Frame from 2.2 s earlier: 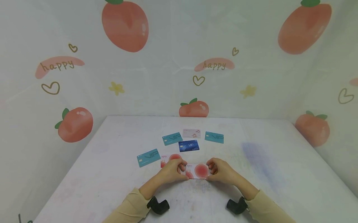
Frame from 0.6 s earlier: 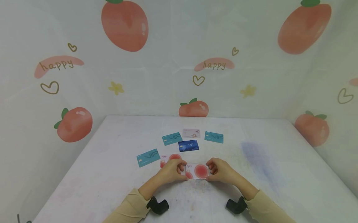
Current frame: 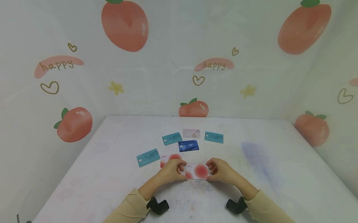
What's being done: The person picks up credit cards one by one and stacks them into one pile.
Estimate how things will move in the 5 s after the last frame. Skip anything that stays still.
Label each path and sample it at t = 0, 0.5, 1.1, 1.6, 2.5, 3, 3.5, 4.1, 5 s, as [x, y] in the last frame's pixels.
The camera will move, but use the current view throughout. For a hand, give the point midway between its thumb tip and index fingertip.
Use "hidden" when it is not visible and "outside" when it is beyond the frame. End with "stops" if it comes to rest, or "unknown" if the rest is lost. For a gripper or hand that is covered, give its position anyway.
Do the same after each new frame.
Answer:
left hand: [186, 173] [186, 173] [186, 173] [186, 173] [185, 168] [188, 161] [193, 154] [198, 141] [204, 135]
right hand: [205, 175] [205, 175] [204, 174] [204, 174] [206, 169] [208, 163] [212, 157] [219, 147] [221, 139]

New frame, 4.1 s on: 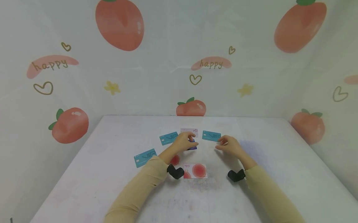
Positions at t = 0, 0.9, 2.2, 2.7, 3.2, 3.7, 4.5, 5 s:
left hand: [196, 141] [202, 134] [204, 134] [205, 133] [204, 132] [204, 134] [201, 135] [200, 136]
right hand: [217, 146] [218, 138] stops

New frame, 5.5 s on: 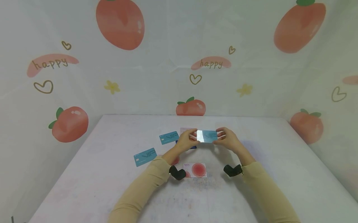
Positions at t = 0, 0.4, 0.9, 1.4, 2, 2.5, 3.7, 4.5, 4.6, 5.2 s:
teal VIP card: [207, 136] [205, 137] [203, 138] [201, 140] [200, 141] [198, 143] [195, 146] [194, 148] [194, 149] [194, 152]
left hand: [197, 136] [195, 137] [193, 138] [191, 140] [189, 141] [188, 143] [184, 147] [183, 150] [183, 150] [183, 153]
right hand: [214, 137] [212, 138] [210, 139] [208, 141] [207, 142] [206, 143] [202, 147] [202, 150] [202, 151] [202, 153]

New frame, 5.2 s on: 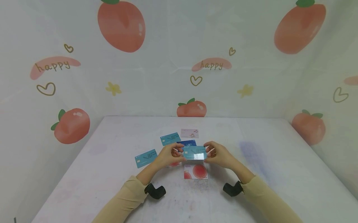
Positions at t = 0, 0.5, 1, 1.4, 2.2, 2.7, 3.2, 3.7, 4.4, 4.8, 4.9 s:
teal VIP card: [195, 153] [195, 156] [196, 158] [196, 159] [196, 162] [196, 164] [196, 165] [196, 167] [196, 169] stops
left hand: [184, 154] [184, 157] [184, 159] [185, 161] [185, 164] [184, 166] [184, 167] [184, 168] [184, 170] stops
right hand: [203, 154] [203, 157] [204, 159] [204, 161] [204, 165] [204, 166] [204, 168] [204, 170] [203, 172] stops

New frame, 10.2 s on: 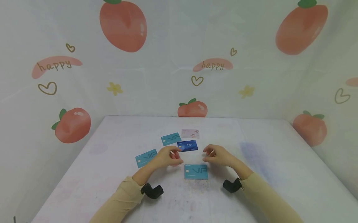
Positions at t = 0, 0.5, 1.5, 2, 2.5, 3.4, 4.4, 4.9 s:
left hand: [180, 157] [178, 147] [178, 147] [177, 148] [177, 147] [178, 146] stops
right hand: [202, 157] [200, 149] [194, 146] [194, 146] [194, 146] [195, 146] [197, 143] [198, 144]

